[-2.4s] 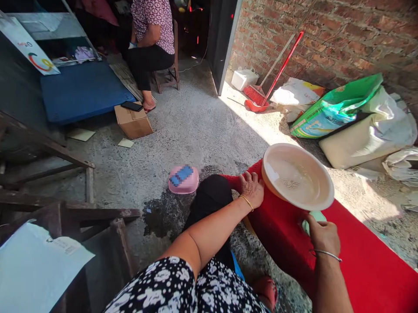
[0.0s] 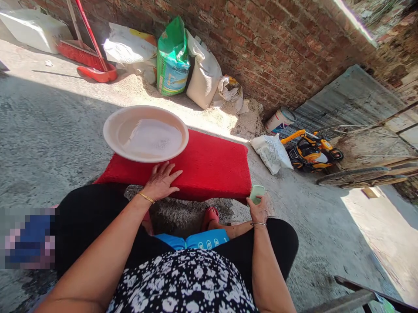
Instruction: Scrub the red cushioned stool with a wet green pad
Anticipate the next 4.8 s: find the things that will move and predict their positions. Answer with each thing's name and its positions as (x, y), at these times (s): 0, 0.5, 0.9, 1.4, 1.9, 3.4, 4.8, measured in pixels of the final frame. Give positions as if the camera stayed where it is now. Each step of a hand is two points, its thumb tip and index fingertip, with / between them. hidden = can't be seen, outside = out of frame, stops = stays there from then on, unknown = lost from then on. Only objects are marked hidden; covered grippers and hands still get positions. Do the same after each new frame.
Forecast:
light green scrubbing pad: (257, 194) (255, 193) (253, 191) (245, 190) (252, 188) (257, 185) (246, 177)
right hand: (250, 199)/(257, 197) (247, 197)/(254, 196) (246, 196)/(252, 193) (241, 195)/(245, 191) (247, 192)/(251, 188) (252, 187)/(256, 186) (242, 180)/(247, 180)

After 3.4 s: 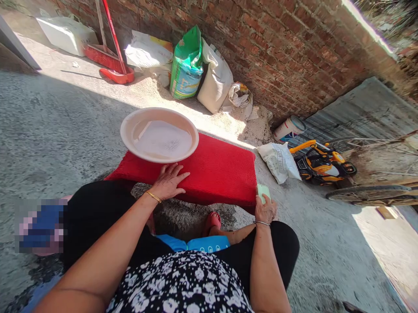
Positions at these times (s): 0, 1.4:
light green scrubbing pad: (263, 193) (253, 183)
right hand: (258, 195)/(262, 194) (249, 187)/(253, 187)

